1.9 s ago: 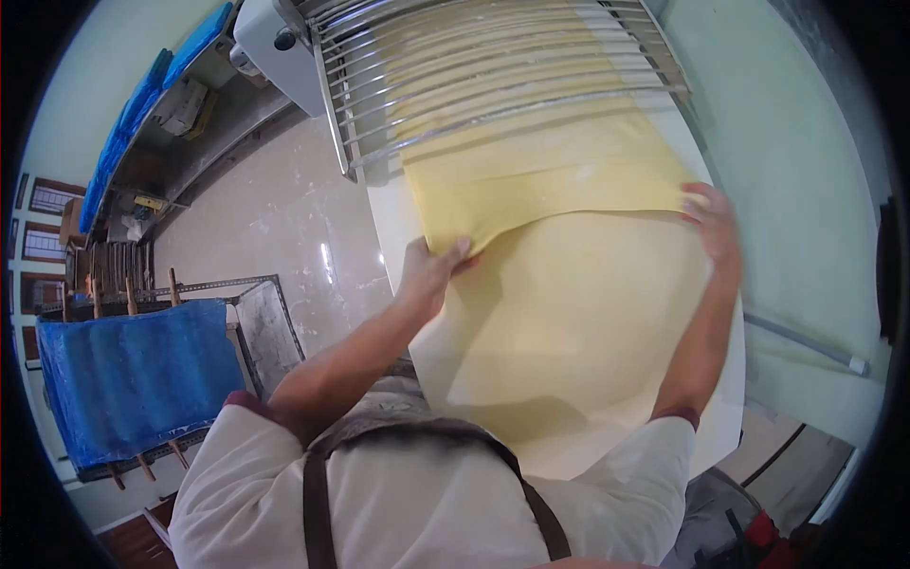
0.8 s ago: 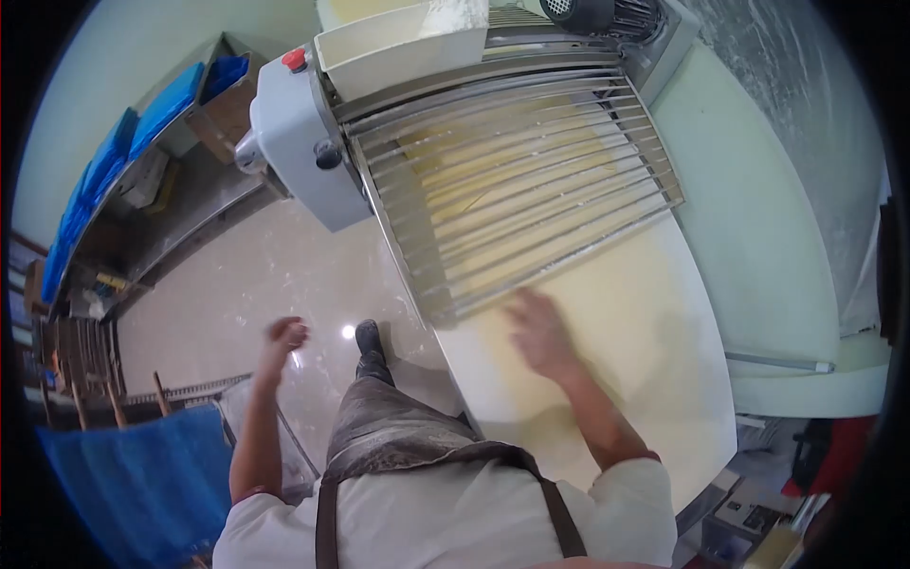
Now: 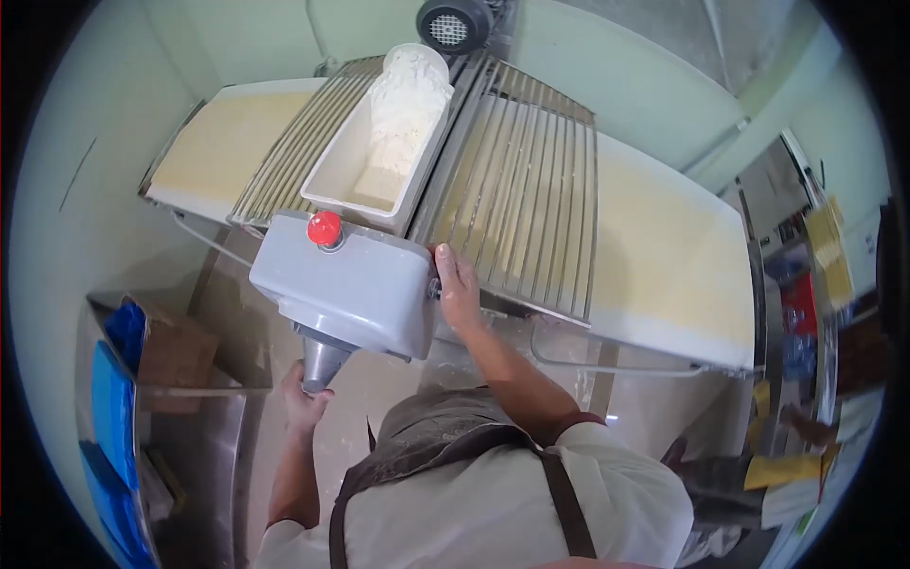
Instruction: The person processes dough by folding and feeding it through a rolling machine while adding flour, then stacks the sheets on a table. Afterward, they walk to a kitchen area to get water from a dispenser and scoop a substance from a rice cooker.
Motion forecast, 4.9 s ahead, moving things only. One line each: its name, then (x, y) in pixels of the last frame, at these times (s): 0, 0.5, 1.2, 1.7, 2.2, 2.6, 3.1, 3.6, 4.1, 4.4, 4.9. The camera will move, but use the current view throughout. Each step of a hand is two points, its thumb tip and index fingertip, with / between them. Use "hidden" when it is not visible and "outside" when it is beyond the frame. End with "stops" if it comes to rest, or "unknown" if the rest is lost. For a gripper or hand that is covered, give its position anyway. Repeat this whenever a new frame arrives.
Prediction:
gray dough sheeter adjustment lever: (320, 370) (344, 377) stops
left hand: (329, 389)/(313, 367) (333, 391)/(359, 392) (336, 312)/(294, 276) (356, 221)/(333, 187) (358, 215)/(350, 180) (341, 279)/(319, 218) (344, 283)/(331, 228) (339, 241)/(328, 201) (736, 341)/(745, 326) (758, 345)/(753, 340) (746, 345)/(740, 344)
right hand: (443, 247)/(424, 258) (455, 290)/(458, 263) outside outside outside (381, 559)/(379, 557) (408, 556)/(409, 554) (550, 555)/(548, 556) (754, 414)/(751, 411) (772, 421)/(767, 420) (806, 309)/(802, 309)

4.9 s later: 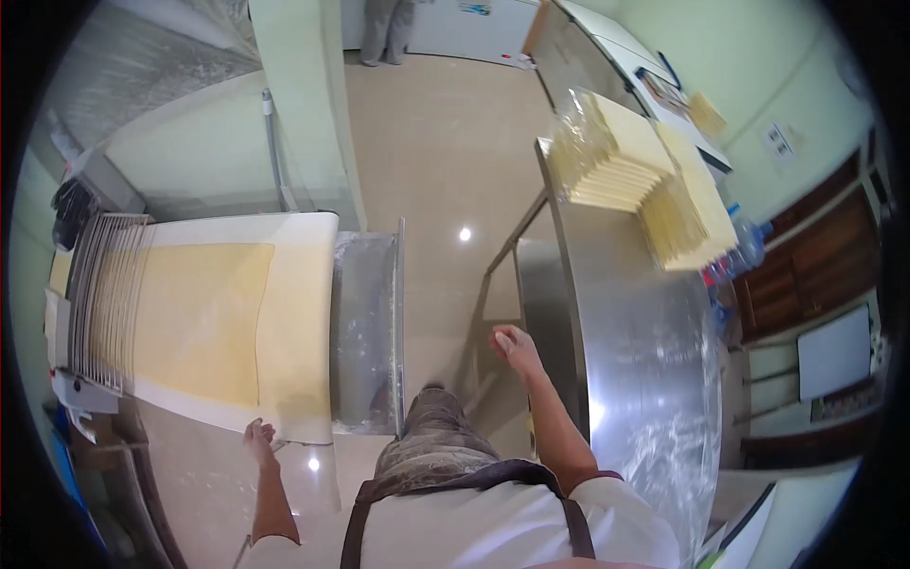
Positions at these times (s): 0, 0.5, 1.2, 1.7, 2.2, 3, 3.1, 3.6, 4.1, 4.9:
left hand: (257, 423)/(262, 420) (248, 440)/(243, 438) (401, 82)/(389, 76) (334, 21)/(346, 21) outside outside outside outside stops
right hand: (498, 335)/(494, 333) (383, 232)/(380, 221) (390, 96)/(378, 108) (353, 38)/(349, 34) (412, 59)/(415, 62) outside/(292, 1) outside outside outside outside

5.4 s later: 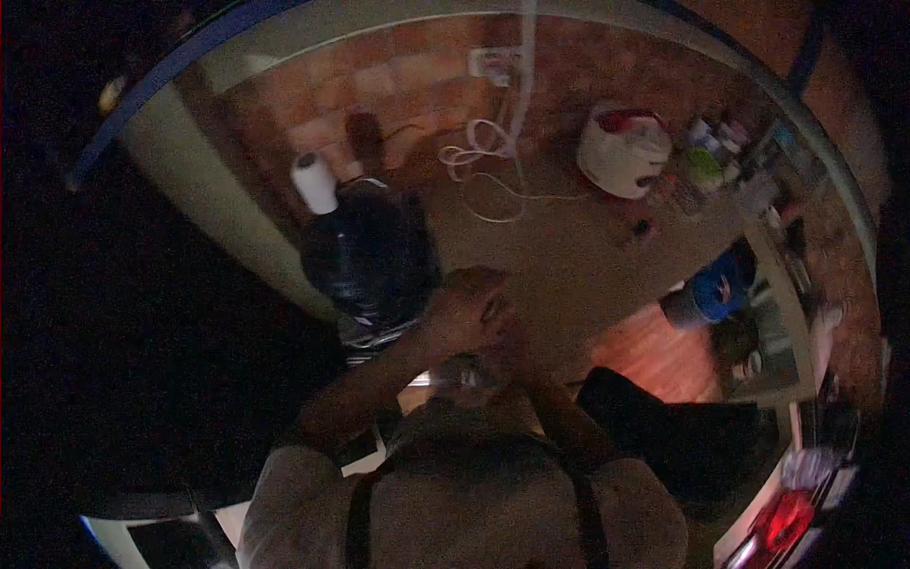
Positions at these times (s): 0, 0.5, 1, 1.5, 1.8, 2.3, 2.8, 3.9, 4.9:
clear drinking glass: (491, 324) (403, 210) (405, 213) (398, 210) (409, 210) (417, 218) (427, 217) (428, 233) (429, 228)
left hand: (502, 311)/(500, 274) (305, 192)/(307, 162) stops
right hand: (477, 345)/(491, 310) (387, 225)/(410, 179) (393, 227)/(413, 178) (399, 227)/(396, 199) (404, 219)/(401, 189) (409, 232)/(423, 196) (417, 242)/(431, 208) stops

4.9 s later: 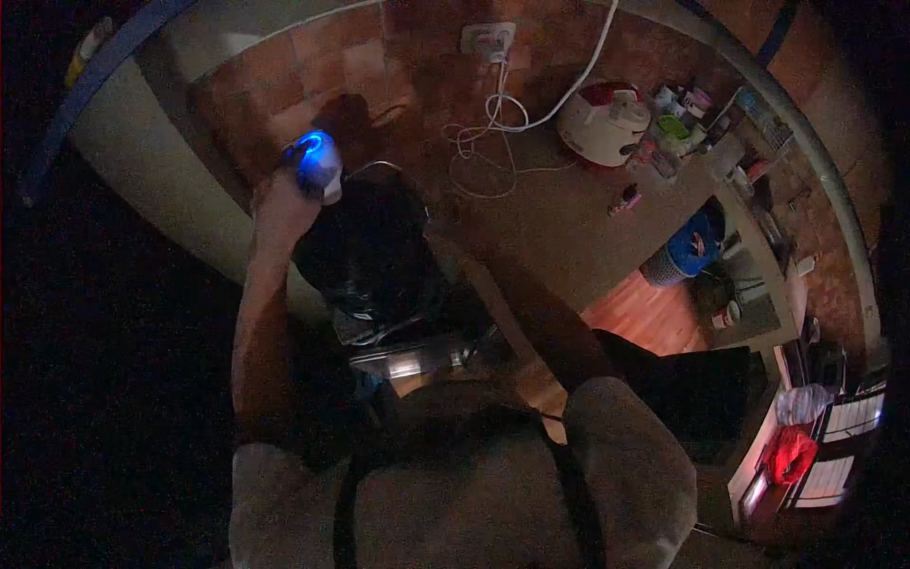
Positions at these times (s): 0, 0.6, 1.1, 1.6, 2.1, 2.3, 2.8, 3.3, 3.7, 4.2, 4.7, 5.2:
clear drinking glass: (438, 211) (441, 209) (440, 208) (439, 206) (437, 204) (439, 205) (434, 204) (421, 200) (438, 200) (460, 201) (481, 202) (593, 206)
left hand: (315, 180)/(305, 151) (313, 181)/(306, 148) (315, 180)/(306, 148) (314, 182)/(304, 151) (316, 179)/(306, 151) (317, 180)/(307, 150) (318, 184)/(304, 158) (320, 181)/(303, 160) (317, 193)/(300, 168) (296, 171)/(280, 150) (307, 245)/(303, 224) (521, 269)/(517, 265)
right hand: (430, 227)/(438, 194) (432, 227)/(441, 195) (439, 225)/(448, 196) (437, 224)/(447, 195) (436, 225)/(445, 197) (436, 223)/(444, 197) (427, 230)/(432, 197) (413, 231)/(421, 191) (417, 224)/(427, 183) (409, 228)/(418, 185) (487, 234)/(485, 201) (600, 227)/(589, 197)

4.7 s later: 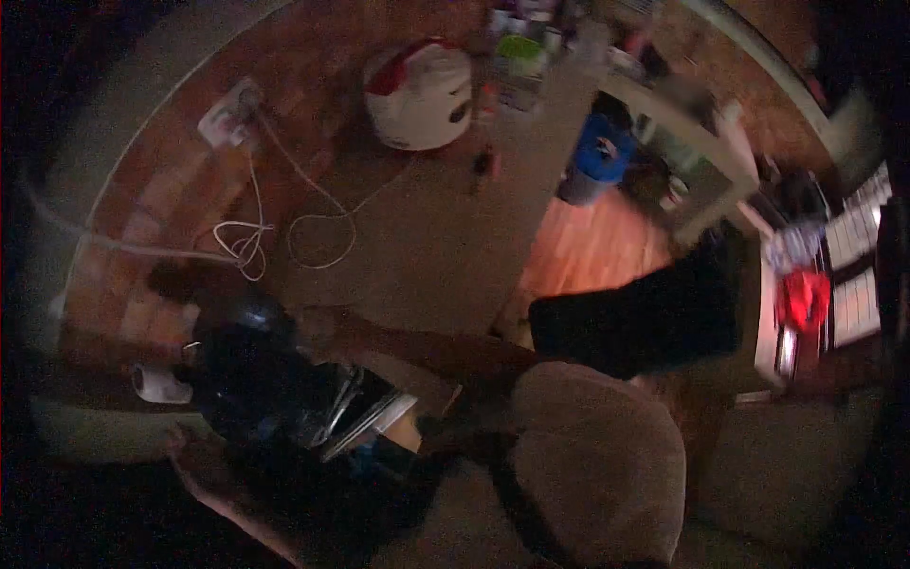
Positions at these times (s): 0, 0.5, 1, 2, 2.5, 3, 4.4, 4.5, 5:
clear drinking glass: (291, 327) (423, 224) (523, 274) (672, 289) (681, 285) (691, 284) (728, 285) stops
small round metal cup lid: hidden (397, 348) (399, 326) stops
left hand: (196, 456)/(185, 436) (391, 336)/(389, 328) (416, 327)/(387, 335) (399, 351)/(379, 354) (403, 352)/(380, 355) (406, 352)/(384, 353) (399, 354)/(378, 357) stops
right hand: (311, 360)/(298, 317) (437, 260)/(413, 225) (535, 293)/(494, 271) (678, 288)/(676, 288) (693, 282)/(690, 289) (700, 286)/(697, 292) (716, 288)/(722, 285) (717, 288)/(724, 284) (702, 290)/(714, 278)

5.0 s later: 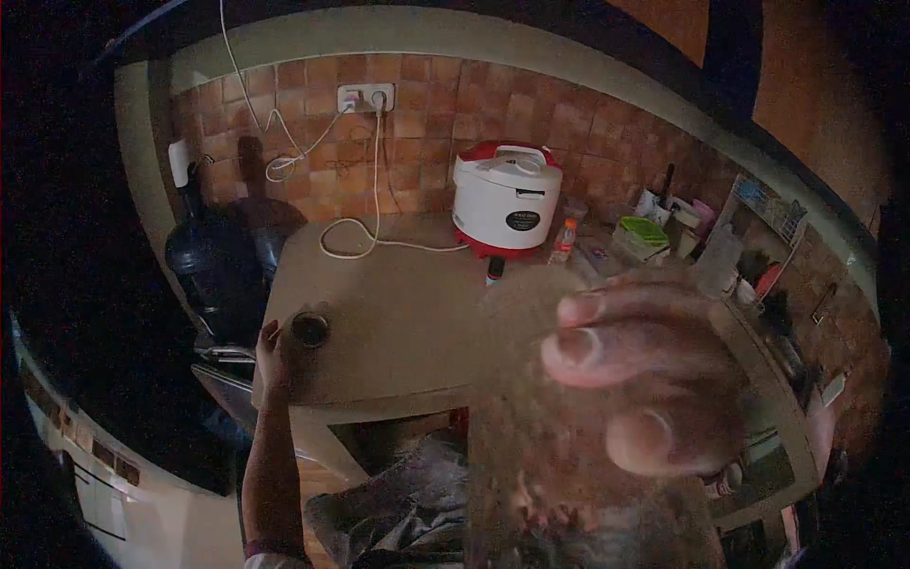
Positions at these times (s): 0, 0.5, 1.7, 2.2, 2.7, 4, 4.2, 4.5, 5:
clear drinking glass: (569, 420) (416, 282) (414, 247) stops
white and red rice cooker lid: (509, 164) (509, 164) (509, 164) (509, 164) (516, 176) (436, 130) (439, 128) (441, 127) (444, 123)
left hand: (282, 334)/(275, 323) (289, 334)/(281, 322) (457, 135)/(451, 131) (507, 132)/(500, 136) (540, 128)/(537, 135) (414, 87)/(435, 91) (417, 85)/(430, 90) (419, 83)/(430, 88) (421, 79)/(431, 81)
right hand: (561, 497)/(558, 406) (404, 319)/(417, 274) (503, 155)/(492, 161) (510, 153)/(495, 163) (606, 296)/(610, 289) (522, 169)/(521, 168) (514, 164)/(515, 161) (511, 167)/(512, 165) (518, 185)/(518, 187)

